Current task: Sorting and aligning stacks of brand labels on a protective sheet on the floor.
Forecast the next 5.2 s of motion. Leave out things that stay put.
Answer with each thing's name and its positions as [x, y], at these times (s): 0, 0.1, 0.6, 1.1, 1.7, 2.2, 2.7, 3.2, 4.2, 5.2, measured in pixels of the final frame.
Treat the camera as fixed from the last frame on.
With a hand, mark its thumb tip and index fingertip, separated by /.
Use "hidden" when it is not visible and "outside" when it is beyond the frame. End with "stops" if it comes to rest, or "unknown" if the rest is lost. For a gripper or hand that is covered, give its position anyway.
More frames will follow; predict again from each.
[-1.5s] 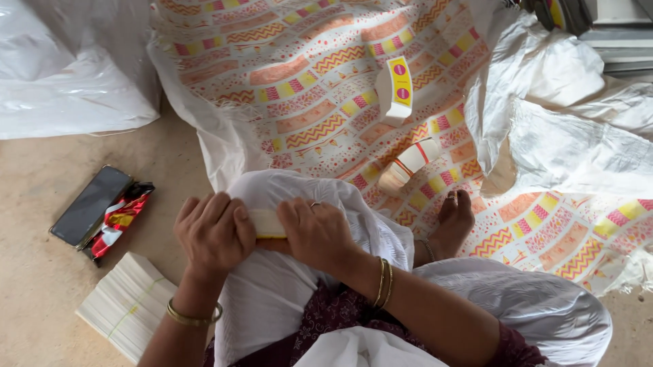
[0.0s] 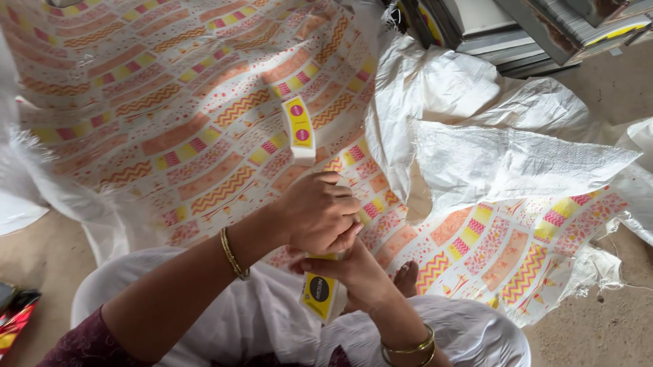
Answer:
stack of yellow labels with black circles: [324, 273] [328, 271] [347, 247] [364, 205] [357, 200] [372, 187] [345, 211] [312, 252] [178, 276] [182, 277]
left hand: [355, 231]/[337, 227] [356, 226]/[337, 223] [373, 194]/[366, 190] [344, 102]/[355, 95] [343, 103]/[356, 86] [352, 93]/[349, 82] [305, 220]/[329, 215] [277, 254]/[295, 257] [170, 296]/[153, 263] [175, 305]/[149, 268]
right hand: [310, 265]/[307, 245] [314, 261]/[312, 247] [338, 236]/[332, 226] [353, 203]/[348, 202] [346, 196]/[343, 193] [383, 173]/[363, 177] [382, 208]/[336, 196] [309, 250]/[297, 237] [197, 286]/[175, 250] [198, 285]/[197, 253]

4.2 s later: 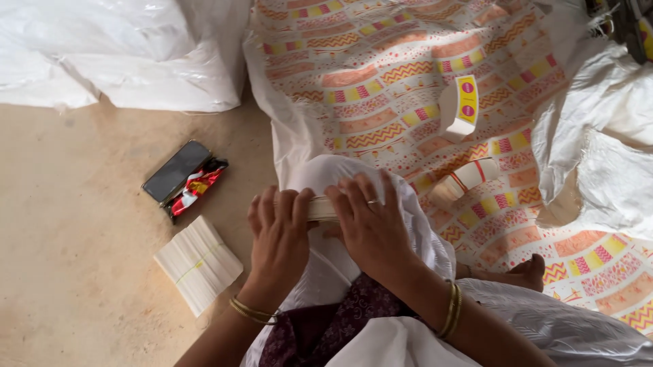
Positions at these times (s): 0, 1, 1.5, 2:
stack of yellow labels with black circles: [320, 209] [319, 211] [316, 211] [309, 266]
left hand: [305, 222]/[307, 190] [309, 231]/[308, 192] [313, 226]/[300, 190] [301, 250]/[274, 193]
right hand: [331, 224]/[330, 186] [322, 224]/[334, 197] [310, 237]/[332, 188] [313, 291]/[312, 250]

